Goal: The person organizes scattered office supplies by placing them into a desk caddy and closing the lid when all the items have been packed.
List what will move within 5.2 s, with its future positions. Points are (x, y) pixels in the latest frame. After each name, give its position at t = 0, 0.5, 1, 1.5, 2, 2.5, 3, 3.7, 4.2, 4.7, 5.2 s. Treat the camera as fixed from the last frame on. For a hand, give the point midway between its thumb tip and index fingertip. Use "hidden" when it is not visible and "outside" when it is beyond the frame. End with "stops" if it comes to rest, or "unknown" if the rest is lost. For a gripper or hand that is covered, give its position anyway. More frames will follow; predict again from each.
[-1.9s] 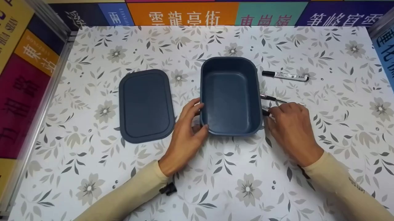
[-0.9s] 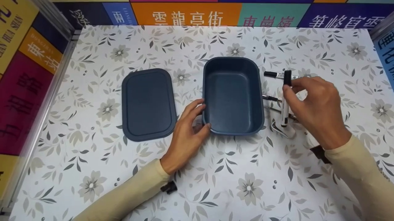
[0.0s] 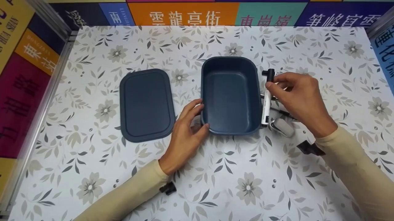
white marker with black cap: (268, 98) (259, 96) (254, 96) (247, 96) (241, 95) (236, 95) (229, 93) (223, 94) (209, 101) stops
right hand: (270, 81) (263, 80) (258, 80) (250, 80) (243, 80) (238, 79) (232, 79) (228, 83) (223, 83) (226, 75) (235, 74)

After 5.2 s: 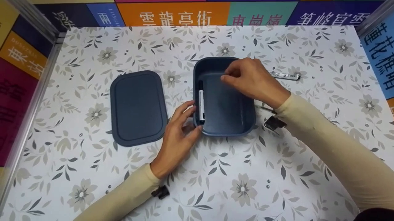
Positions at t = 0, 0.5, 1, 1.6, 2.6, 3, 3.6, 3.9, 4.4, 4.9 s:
clear pen with black grip: hidden hidden (277, 113) (277, 113) (277, 113) (277, 113) (277, 111) (277, 112) (275, 110) (271, 103)
right hand: (226, 75) (239, 76) (250, 79) (261, 89) (276, 101) (277, 108) (275, 110) (273, 111) (275, 110) (275, 104)

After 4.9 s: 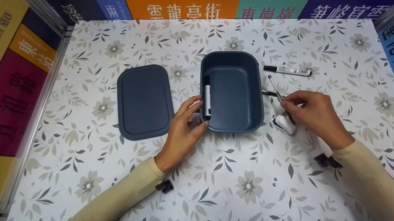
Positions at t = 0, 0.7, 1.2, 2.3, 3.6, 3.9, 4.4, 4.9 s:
clear pen with black grip: (281, 99) (275, 96) (268, 95) (255, 92) (236, 89) (233, 88) (229, 88) (224, 93)
right hand: (285, 100) (278, 97) (271, 95) (257, 91) (239, 88) (237, 86) (233, 88) (231, 88)

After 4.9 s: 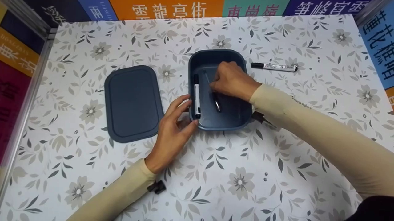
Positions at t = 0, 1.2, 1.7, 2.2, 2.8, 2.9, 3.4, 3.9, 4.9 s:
right hand: (219, 86) (233, 80) (250, 80) (261, 85) (266, 89) (266, 90) (269, 92) stops

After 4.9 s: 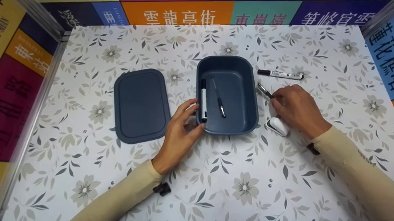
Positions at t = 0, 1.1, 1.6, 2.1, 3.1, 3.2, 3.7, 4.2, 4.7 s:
clear pen with black cap: (275, 99) (269, 95) (262, 94) (255, 93) (248, 93) (247, 93) (242, 91) (237, 95) (233, 95)
right hand: (276, 97) (271, 92) (265, 91) (257, 90) (251, 91) (249, 91) (246, 89) (242, 92) (238, 89)

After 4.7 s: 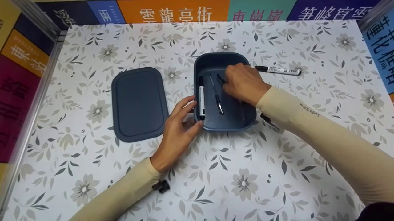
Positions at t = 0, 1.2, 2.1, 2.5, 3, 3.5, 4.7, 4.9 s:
clear pen with black cap: (231, 91) (223, 97) stops
right hand: (235, 85) (233, 78) (263, 89) (264, 94) (265, 103) (267, 113) (276, 117) (277, 118)

